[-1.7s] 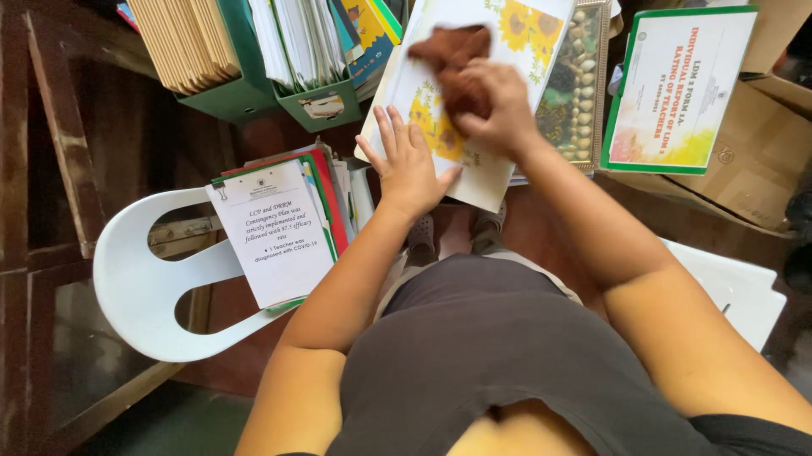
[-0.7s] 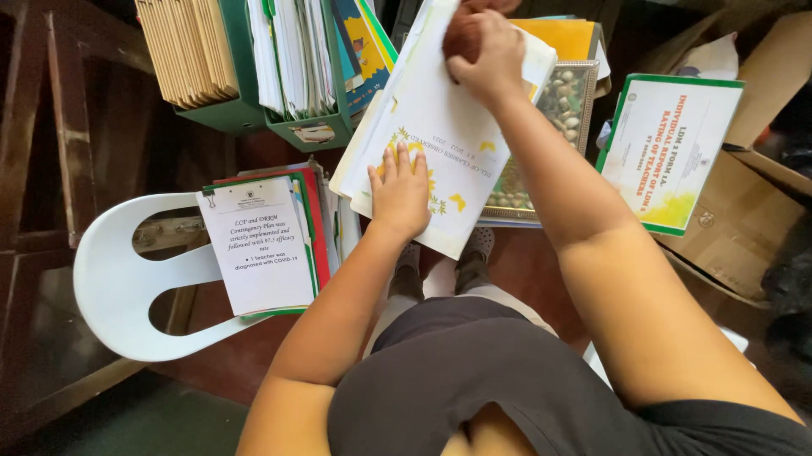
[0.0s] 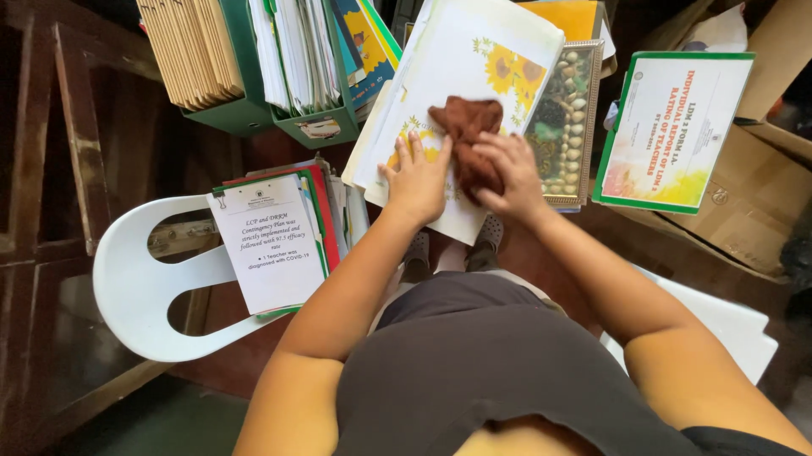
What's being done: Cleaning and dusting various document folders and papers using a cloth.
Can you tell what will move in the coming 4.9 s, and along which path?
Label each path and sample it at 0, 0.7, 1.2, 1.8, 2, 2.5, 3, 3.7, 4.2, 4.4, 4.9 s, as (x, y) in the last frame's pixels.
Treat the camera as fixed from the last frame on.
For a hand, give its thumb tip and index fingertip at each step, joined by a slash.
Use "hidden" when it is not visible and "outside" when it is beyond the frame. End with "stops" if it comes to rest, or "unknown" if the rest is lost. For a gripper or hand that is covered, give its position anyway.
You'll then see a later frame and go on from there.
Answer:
brown cleaning cloth: (469, 139) (503, 124) (501, 90) (498, 152) (492, 60) (491, 136) (525, 155) (542, 153) (465, 175) (458, 175) (559, 140)
white document folder with sunflower cover: (457, 114) (453, 101) (435, 109) (433, 114) (436, 115) (431, 113) (439, 118) (442, 121) (409, 135) (404, 141) (470, 124)
left hand: (433, 194)/(442, 139) (438, 180)/(440, 124) (394, 143)/(355, 136) (449, 200)/(442, 130) (449, 201)/(444, 133) (448, 197)/(438, 133) (446, 180)/(457, 152) (501, 166)/(483, 134) (410, 106)/(403, 91) (391, 108)/(387, 94) (413, 142)/(419, 90)
right hand: (474, 192)/(472, 149) (475, 166)/(518, 118) (494, 128)/(511, 69) (492, 189)/(511, 142) (485, 100)/(508, 54) (475, 179)/(502, 131) (525, 155)/(526, 143) (569, 142)/(530, 125) (486, 157)/(461, 141) (470, 158)/(443, 155) (556, 137)/(544, 112)

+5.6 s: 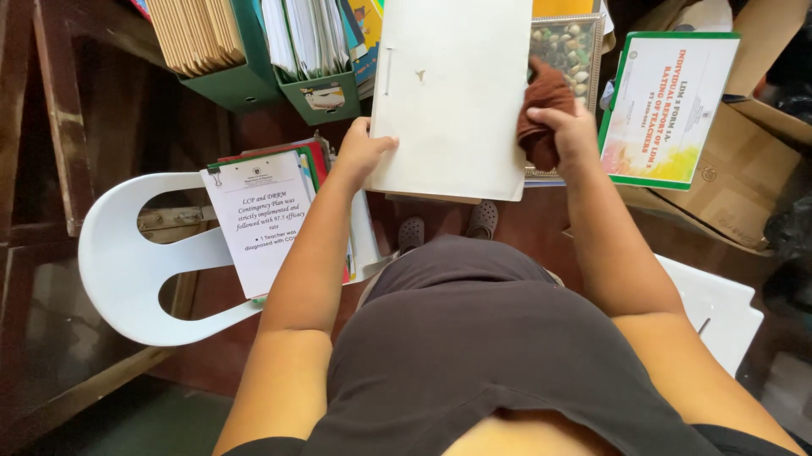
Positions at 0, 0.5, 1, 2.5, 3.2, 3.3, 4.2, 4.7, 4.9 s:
brown cleaning cloth: (543, 111) (423, 136) outside (439, 73) (394, 127) (391, 141) (445, 99) (432, 79) (426, 45)
left hand: (396, 142)/(379, 125) (397, 149)/(382, 105) (393, 158)/(379, 122) (385, 153)/(377, 122) (382, 137)/(379, 123) (378, 135)/(374, 122) (396, 142)/(381, 120) (411, 155)/(404, 118) (428, 174)/(413, 121)
right hand: (531, 114)/(547, 94) (440, 204)/(410, 151) (493, 19)/outside (435, 115)/(430, 83) (393, 181)/(391, 145) (383, 199)/(383, 153) (439, 153)/(442, 112) (427, 135)/(425, 94) (431, 101)/(424, 57)

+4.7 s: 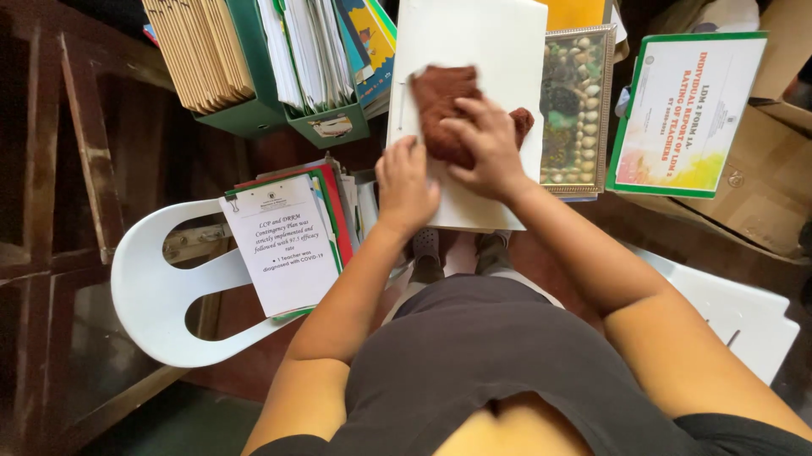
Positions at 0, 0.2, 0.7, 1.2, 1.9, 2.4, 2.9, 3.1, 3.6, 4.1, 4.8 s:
brown cleaning cloth: (450, 109) (443, 75) outside (546, 52) (576, 158) (578, 173) (563, 164) (527, 164) (471, 152) (435, 152) (428, 145)
white document folder with sunflower cover: (464, 111) (465, 112) (458, 113) (461, 112) (462, 120) (474, 129) (466, 134) (455, 134) (451, 125) (431, 126) (428, 129)
left hand: (431, 181)/(423, 147) (448, 199)/(432, 149) (458, 203)/(458, 128) (459, 200)/(463, 129) (461, 197)/(449, 142) (486, 232)/(478, 177) (482, 204)/(480, 184) (436, 184)/(442, 180) (394, 180)/(406, 180) (364, 187)/(386, 204) (419, 193)/(408, 203)
right hand: (446, 163)/(443, 125) (449, 128)/(441, 87) (521, 9)/outside (529, 80)/(543, 56) (571, 158)/(586, 151) (601, 160)/(591, 150) (586, 157)/(570, 127) (554, 158)/(545, 140) (466, 182)/(471, 137) (425, 193)/(430, 141) (419, 193)/(413, 146)

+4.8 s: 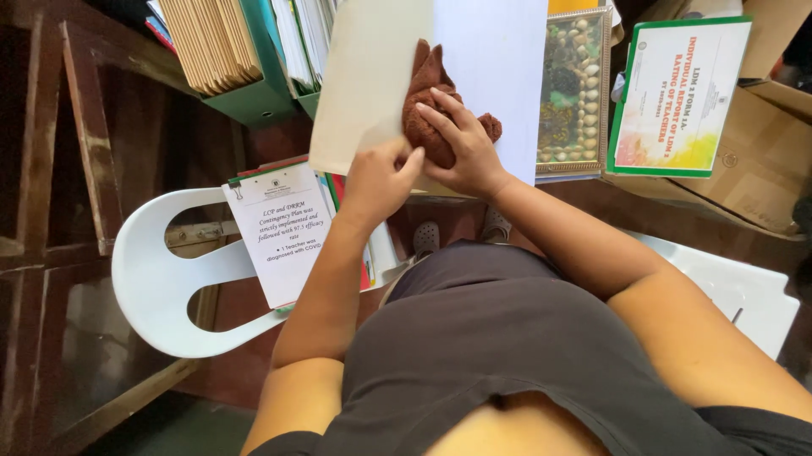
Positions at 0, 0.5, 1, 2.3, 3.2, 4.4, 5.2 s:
brown cleaning cloth: (431, 109) (456, 137) outside (514, 16) (447, 22) outside (319, 69)
white document folder with sunflower cover: (431, 89) (426, 74) (436, 67) (436, 60) (423, 68) (414, 64) (414, 51)
left hand: (423, 155)/(412, 169) (411, 153)/(419, 92) (430, 153)/(422, 92) (425, 150)/(416, 95) (388, 118)/(331, 67) (351, 129)/(291, 83) (310, 114)/(312, 98)
right hand: (423, 160)/(417, 108) (462, 188)/(441, 157) (485, 17)/outside (503, 70)/(505, 34) (452, 71)/(447, 51) outside (340, 133)/(305, 83)

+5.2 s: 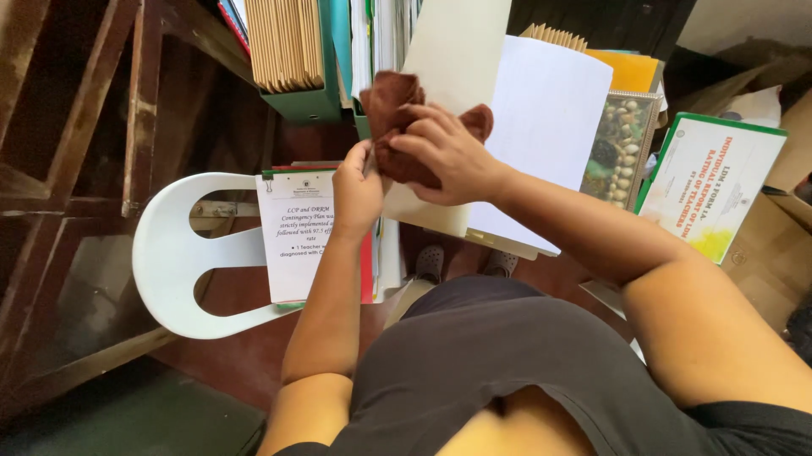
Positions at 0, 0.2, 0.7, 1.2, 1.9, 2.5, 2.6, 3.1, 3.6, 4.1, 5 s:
brown cleaning cloth: (406, 127) (427, 69) (461, 82) (472, 198) (479, 204) (498, 210) (535, 196) (641, 177) (610, 210) (575, 220) (567, 203)
white document folder with sunflower cover: (492, 127) (485, 135) (489, 141) (492, 137) (500, 146) (513, 157) (515, 158) (524, 149) (511, 144) (508, 146) (523, 150)
left hand: (382, 159)/(386, 145) (383, 179)/(380, 148) (380, 177)/(385, 166) (381, 159)/(388, 153) (413, 150)/(415, 157) (440, 151)/(444, 157) (440, 153)/(445, 157) (571, 212)/(556, 211) (516, 238)/(532, 214) (533, 221)/(534, 212) (518, 145)/(511, 140)
right hand: (407, 185)/(391, 137) (424, 95)/(418, 59) (453, 102)/(461, 63) (471, 244)/(457, 219) (465, 244)/(452, 234) (487, 251)/(481, 228) (531, 230)/(524, 208) (670, 171)/(662, 139) (637, 193)/(624, 183) (600, 205)/(580, 198) (556, 203)/(561, 179)

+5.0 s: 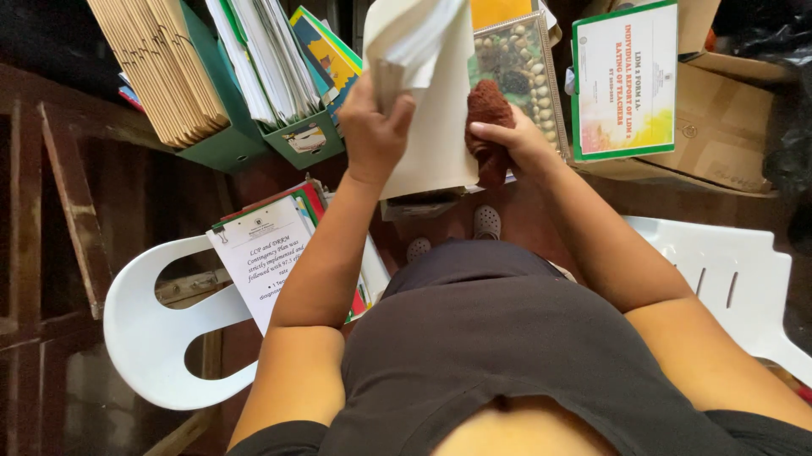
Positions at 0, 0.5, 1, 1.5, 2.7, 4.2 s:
brown cleaning cloth: (490, 127) (538, 93) (594, 77) (558, 117) (490, 134) (429, 31)
white document folder with sunflower cover: (421, 91) (395, 93) (424, 75) (422, 71) (400, 51) (403, 70)
left hand: (404, 85)/(401, 85) (316, 66)/(311, 64) (275, 82)/(274, 58) (279, 84)/(280, 89) (385, 150)/(365, 149) (395, 163)/(368, 143)
right hand: (476, 130)/(478, 108) (525, 118)/(545, 67) (571, 105)/(607, 66) (526, 137)/(561, 102) (475, 152)/(505, 123) (453, 43)/(435, 22)

